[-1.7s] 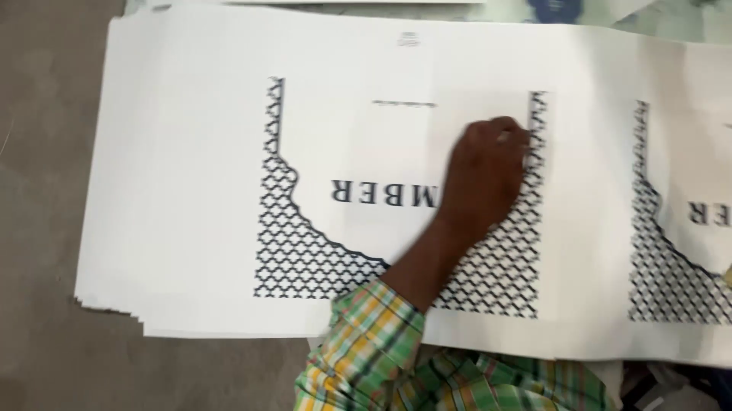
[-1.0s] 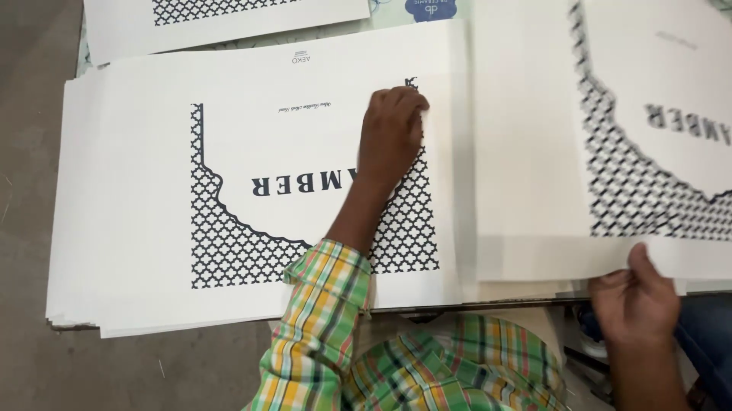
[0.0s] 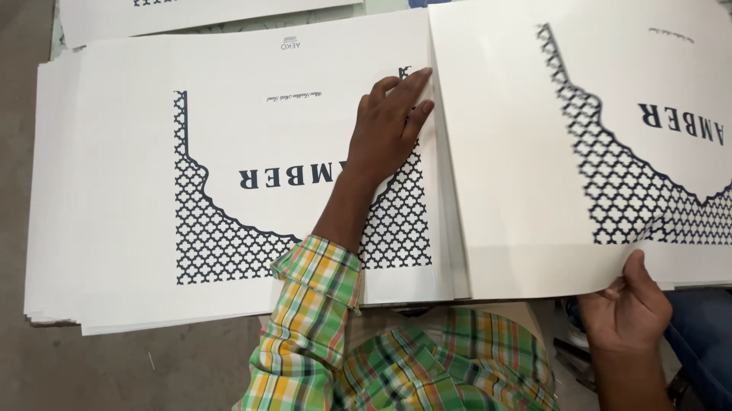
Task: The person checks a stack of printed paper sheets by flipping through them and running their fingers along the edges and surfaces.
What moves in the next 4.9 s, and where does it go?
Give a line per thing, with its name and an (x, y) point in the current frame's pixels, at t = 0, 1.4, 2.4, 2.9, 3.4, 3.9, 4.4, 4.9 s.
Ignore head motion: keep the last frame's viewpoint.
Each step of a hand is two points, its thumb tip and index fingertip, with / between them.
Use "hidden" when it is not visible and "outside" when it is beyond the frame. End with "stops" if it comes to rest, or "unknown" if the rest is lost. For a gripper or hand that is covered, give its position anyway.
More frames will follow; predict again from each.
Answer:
white AMBER printed sheet: (635, 118) (605, 139) (601, 140) (595, 141) (598, 142) (585, 144) stops
right hand: (638, 254)/(624, 245) (607, 270)/(596, 255) (609, 268)/(595, 256) (607, 267)/(596, 252) (592, 280)/(582, 279) (589, 309)/(583, 333) (456, 302)/(453, 270) (454, 302)/(451, 273)

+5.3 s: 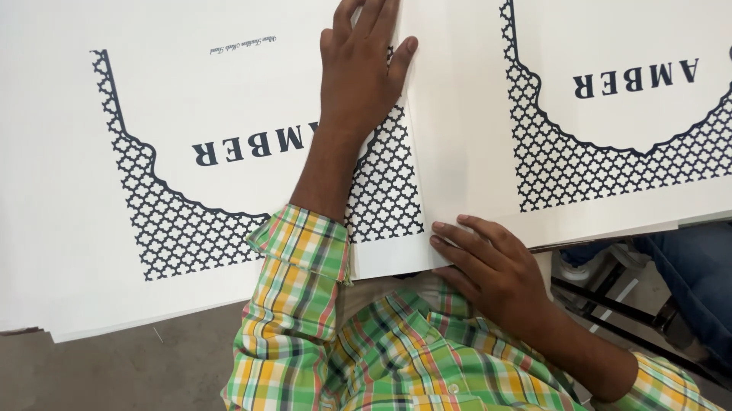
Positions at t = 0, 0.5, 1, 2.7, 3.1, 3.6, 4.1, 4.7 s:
left hand: (408, 44)/outside (411, 48)/outside (410, 49)/outside (429, 244)/(380, 171) (434, 256)/(382, 174) (432, 262)/(412, 188) (433, 262)/(411, 190) (439, 260)/(375, 178)
right hand: (442, 272)/(437, 240) (443, 274)/(438, 242) (443, 275)/(437, 243) (450, 241)/(438, 224) (417, 210)/(438, 195) unknown

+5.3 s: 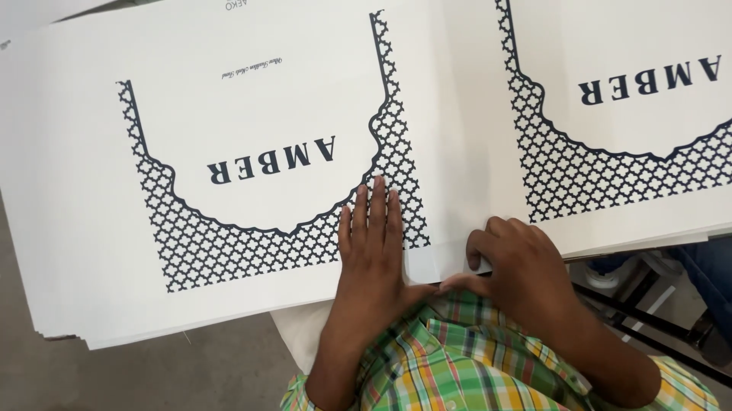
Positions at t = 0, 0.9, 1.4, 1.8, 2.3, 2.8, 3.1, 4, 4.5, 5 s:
white AMBER printed sheet: outside outside outside (201, 98) (232, 153) (228, 158) (249, 156) stops
left hand: (445, 292)/(389, 193) (299, 50)/(272, 10) outside (283, 242)/(278, 222) (331, 296)/(337, 266) (331, 302)/(328, 275) (372, 245)/(365, 217) (404, 36)/(405, 26) (406, 38)/(409, 41) (438, 49)/outside
right hand: (444, 282)/(480, 258) (432, 294)/(438, 218) (436, 291)/(440, 210) (451, 246)/(442, 192) (439, 224)/(454, 169) (420, 248)/(439, 180) (421, 245)/(437, 175) outside unknown

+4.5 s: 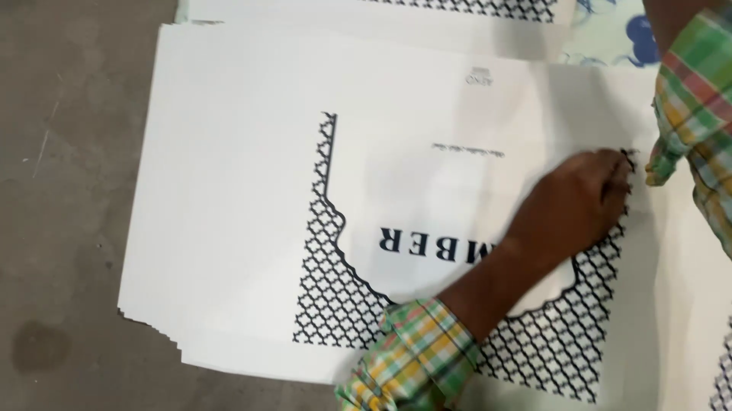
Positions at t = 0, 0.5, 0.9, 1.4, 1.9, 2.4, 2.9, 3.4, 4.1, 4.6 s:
left hand: (621, 176)/(614, 177) (638, 194)/(642, 135) (624, 197)/(640, 144) (639, 185)/(644, 129) (657, 210)/(684, 146) (641, 203)/(649, 143) (625, 198)/(638, 142) (620, 197)/(640, 143) (626, 200)/(642, 147) (633, 200)/(647, 151)

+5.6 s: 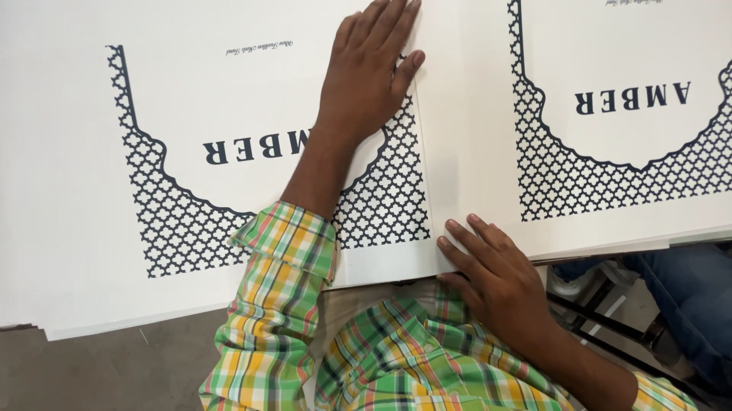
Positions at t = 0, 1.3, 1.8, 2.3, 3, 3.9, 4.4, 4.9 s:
white AMBER printed sheet: outside outside hidden hidden outside (203, 112) (213, 148) (209, 146)
left hand: (419, 56)/outside outside (429, 174)/(418, 115) (402, 302)/(405, 273) outside (261, 291)/(271, 278) (327, 292)/(320, 269) (326, 293)/(314, 270)
right hand: (443, 277)/(444, 242) (445, 276)/(446, 238) (451, 267)/(444, 232) (439, 253)/(448, 236) (426, 275)/(443, 230) (463, 220)/(446, 200) (421, 189)/(447, 134) (409, 195)/(439, 138)

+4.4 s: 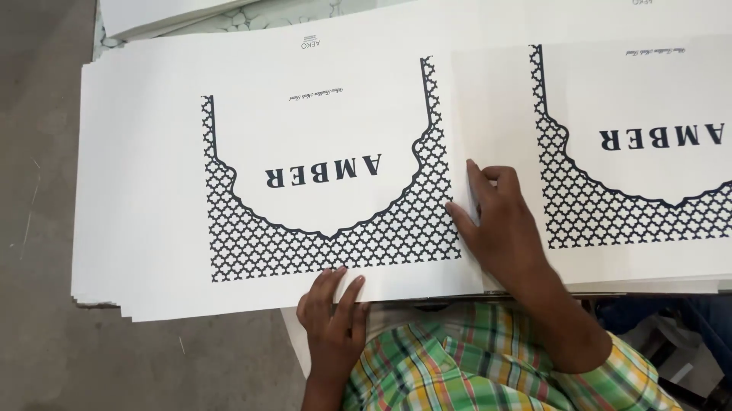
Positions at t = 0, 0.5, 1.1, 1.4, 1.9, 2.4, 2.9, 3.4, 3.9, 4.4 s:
left hand: (363, 303)/(358, 279) (362, 303)/(353, 280) (469, 164)/(457, 116) (477, 58)/(449, 11) (477, 53)/(450, 6) (440, 136)/(458, 94) (442, 125)/(450, 101) stops
right hand: (450, 209)/(473, 163) (439, 214)/(465, 164) (427, 224)/(455, 173) (426, 225)/(455, 172) (425, 224)/(453, 173) (424, 221)/(453, 171) (423, 225)/(447, 175) (424, 222)/(441, 175) stops

